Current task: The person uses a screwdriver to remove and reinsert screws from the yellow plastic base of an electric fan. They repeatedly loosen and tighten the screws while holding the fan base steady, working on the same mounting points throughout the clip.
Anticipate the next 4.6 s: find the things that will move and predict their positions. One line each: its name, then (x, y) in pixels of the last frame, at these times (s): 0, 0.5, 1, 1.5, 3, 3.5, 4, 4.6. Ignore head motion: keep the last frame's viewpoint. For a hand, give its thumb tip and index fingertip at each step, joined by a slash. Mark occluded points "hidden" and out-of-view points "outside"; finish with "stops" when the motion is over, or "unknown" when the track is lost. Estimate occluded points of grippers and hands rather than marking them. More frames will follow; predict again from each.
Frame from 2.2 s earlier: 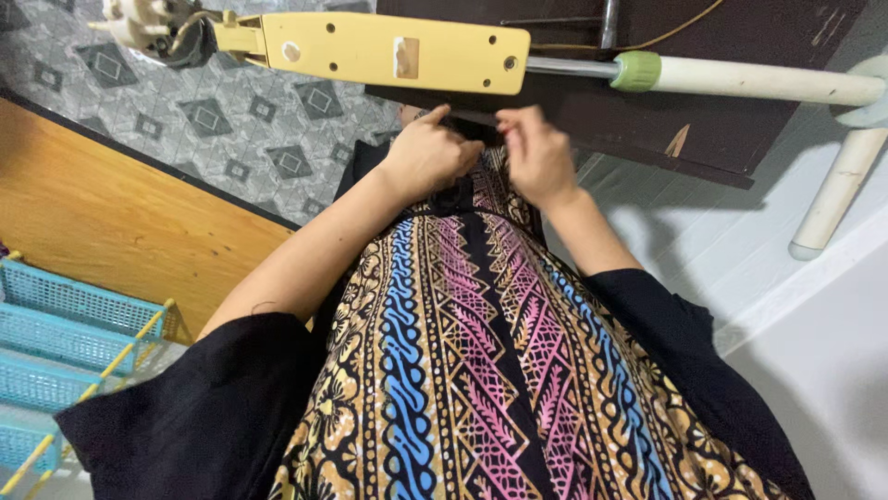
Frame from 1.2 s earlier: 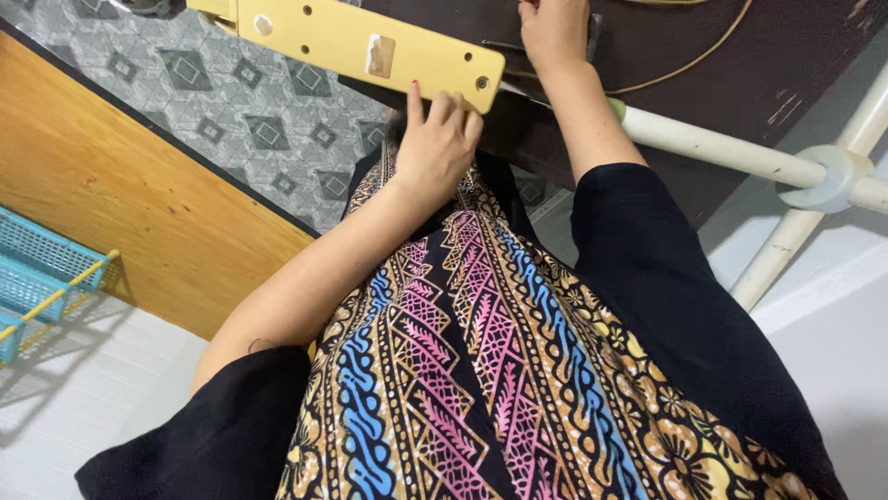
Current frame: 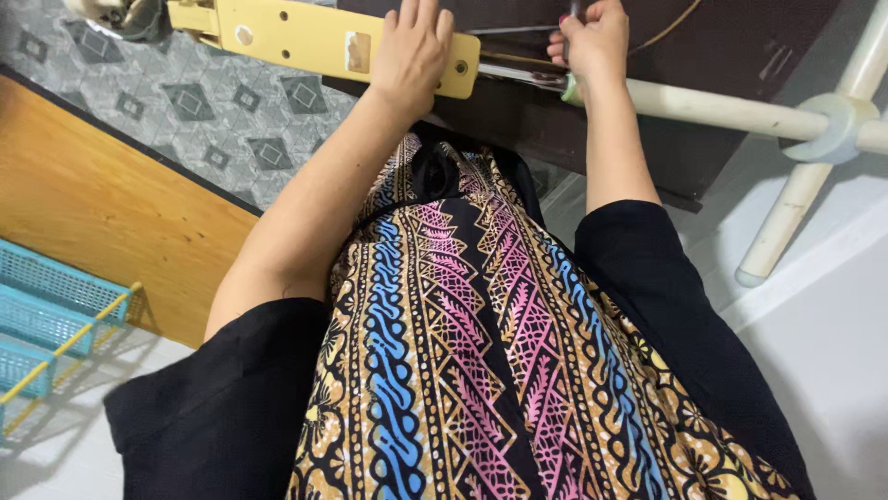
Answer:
T-shaped screwdriver with dark socket handle: (569, 25) (618, 95) (547, 113) (481, 65) (430, 8) (423, 9) (423, 20) (422, 32)
left hand: (423, 76)/(440, 16) (420, 79)/(447, 21) (420, 76)/(442, 19) (414, 77)/(415, 21) (417, 75)/(428, 21) (418, 71)/(428, 17) (427, 59)/(433, 11) (421, 4)/(445, 56)
right hand: (567, 19)/(579, 18) (578, 82)/(597, 87) (532, 102)/(536, 98) (492, 62)/(508, 68) (459, 17)/(470, 40) (456, 21)/(471, 16) (466, 21)/(473, 15) (459, 24)/(468, 23)

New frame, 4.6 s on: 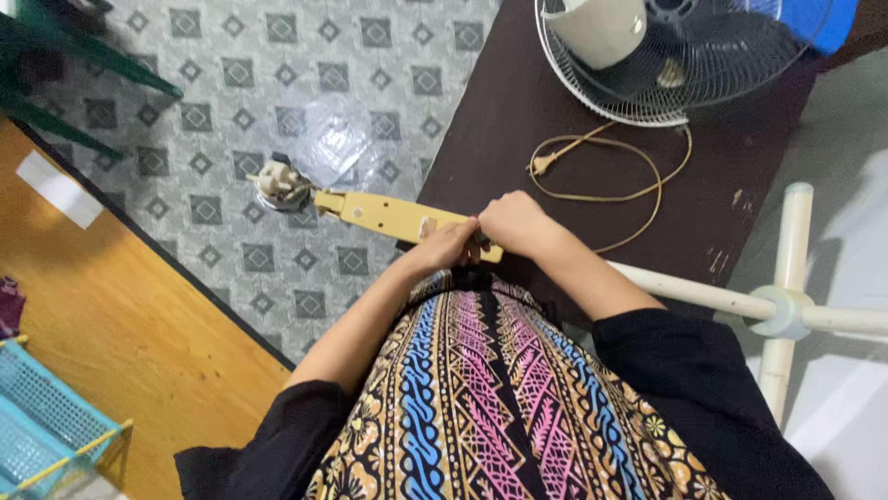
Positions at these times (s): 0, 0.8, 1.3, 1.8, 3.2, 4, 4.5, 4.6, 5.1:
T-shaped screwdriver with dark socket handle: (479, 237) (489, 220) (494, 216) (492, 208) (485, 203) (472, 224) (478, 217) (476, 216) (487, 201)
left hand: (472, 222)/(484, 251) (480, 232)/(492, 250) (484, 236)/(501, 260) (469, 258)/(462, 245) (482, 230)/(481, 227) (481, 225)/(482, 222) stops
right hand: (494, 235)/(500, 234) (498, 220)/(497, 183) (481, 217)/(494, 234) (484, 218)/(510, 217) (491, 233)/(483, 222) (486, 219)/(482, 215) (464, 212)/(492, 211) (465, 211)/(490, 207) (496, 217)/(497, 206)

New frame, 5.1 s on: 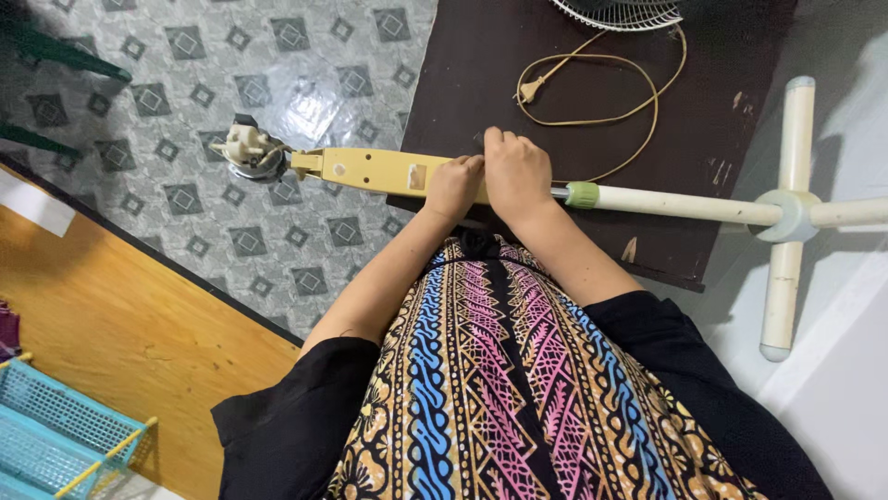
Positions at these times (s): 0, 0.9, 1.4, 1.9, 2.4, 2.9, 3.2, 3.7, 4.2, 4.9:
left hand: (483, 167)/(480, 168) (475, 168)/(475, 169) (459, 152)/(465, 138) (469, 155)/(476, 146) (472, 158)/(466, 132) (471, 153)/(474, 131) (477, 154)/(466, 143) (482, 172)/(454, 117) (476, 160)/(470, 149) (467, 157)/(471, 135)
right hand: (493, 160)/(493, 147) (466, 157)/(490, 152) (505, 153)/(501, 138) (488, 157)/(479, 151) (480, 146)/(479, 135) (488, 150)/(480, 142) (493, 136)/(500, 141) (482, 147)/(496, 145) (491, 155)/(483, 132) (492, 150)/(481, 143)

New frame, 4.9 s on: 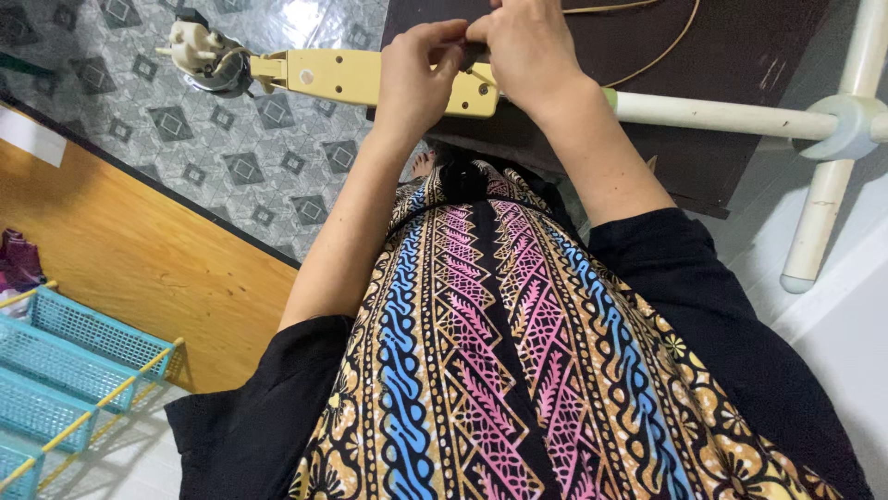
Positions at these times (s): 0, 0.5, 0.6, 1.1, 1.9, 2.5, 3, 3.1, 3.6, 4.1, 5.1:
T-shaped screwdriver with dark socket handle: (473, 50) (471, 26) (472, 35) (473, 34) (471, 46) (460, 47) (479, 44) (477, 41) (470, 45) (463, 51) (491, 50)
left hand: (456, 50)/(460, 20) (451, 51)/(438, 6) (444, 48)/outside (460, 43)/(457, 23) (455, 135)/(457, 78) (454, 131)/(459, 79) (454, 137)/(459, 80) (454, 139)/(459, 79) (463, 124)/(457, 80) (451, 76)/(464, 45) (449, 80)/(461, 58)
right hand: (487, 39)/(473, 30) (485, 42)/(479, 28) (489, 44)/(479, 9) (478, 39)/(465, 23) (485, 39)/(468, 23) (478, 44)/(467, 31) (476, 39)/(474, 28) (478, 41)/(478, 38) (489, 41)/(471, 26) (475, 46)/(471, 43) (497, 51)/(499, 36)

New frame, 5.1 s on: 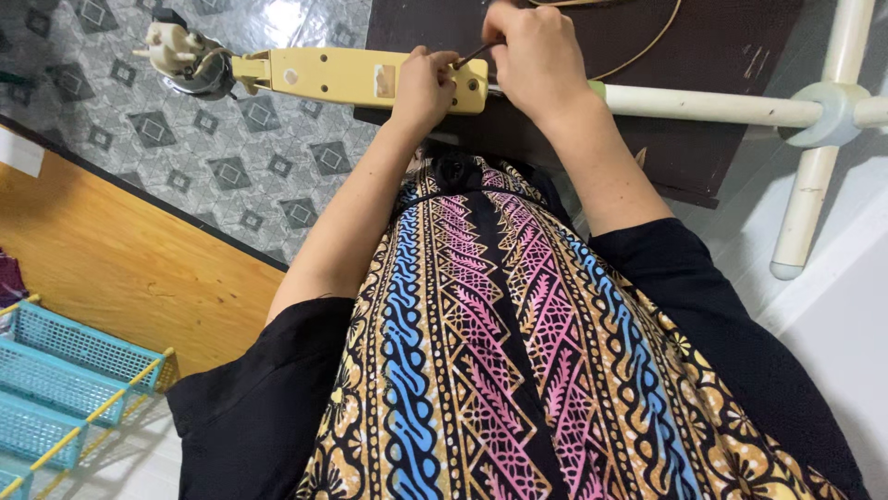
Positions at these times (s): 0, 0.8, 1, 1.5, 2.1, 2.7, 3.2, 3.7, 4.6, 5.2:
T-shaped screwdriver with dark socket handle: (487, 43) (487, 39) (486, 33) (496, 38) (496, 51) (472, 50) (494, 34) (520, 31) (556, 36) (563, 31)
left hand: (442, 77)/(454, 54) (442, 79)/(455, 58) (443, 82)/(454, 59) (444, 83)/(453, 61) (444, 83)/(454, 61) (445, 83)/(454, 62) (446, 84)/(450, 54) (447, 80)/(458, 62) (442, 63)/(445, 61) (439, 50)/(437, 47)
right hand: (493, 44)/(495, 29) (497, 40)/(498, 25) (508, 42)/(494, 23) (500, 45)/(487, 27) (521, 41)/(501, 28) (496, 45)/(485, 49) (523, 39)/(505, 24) (520, 44)/(526, 3) (553, 43)/(563, 26) (559, 40)/(570, 24)

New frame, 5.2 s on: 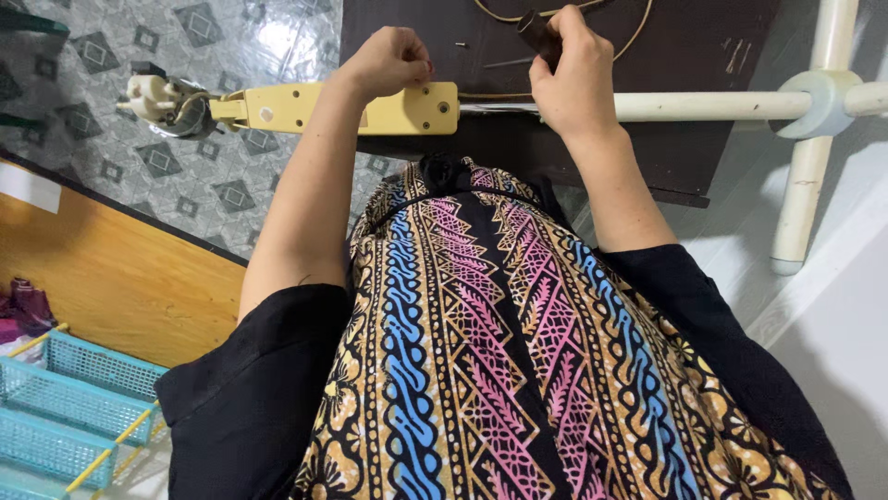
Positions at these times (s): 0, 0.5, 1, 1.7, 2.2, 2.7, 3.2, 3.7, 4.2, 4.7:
T-shaped screwdriver with dark socket handle: (542, 44) (554, 70) (551, 92) (561, 104) (561, 105) (562, 101) (562, 94) (514, 84) (475, 106) (446, 120)
left hand: (425, 68)/(423, 65) (431, 62)/(434, 54) (420, 125)/(427, 82) (414, 132)/(428, 82) (415, 135)/(432, 80) (417, 126)/(432, 81) (471, 137)/(453, 73) (454, 117)/(447, 95) (408, 142)/(397, 140) (390, 114)/(379, 112)
right hand: (539, 52)/(549, 38) (550, 75)/(561, 58) (537, 94)/(544, 90) (548, 101)/(563, 112) (548, 101)/(563, 112) (547, 99)/(563, 110) (546, 95)/(564, 101) (501, 80)/(503, 70) (459, 108)/(461, 99) (440, 127)/(445, 124)

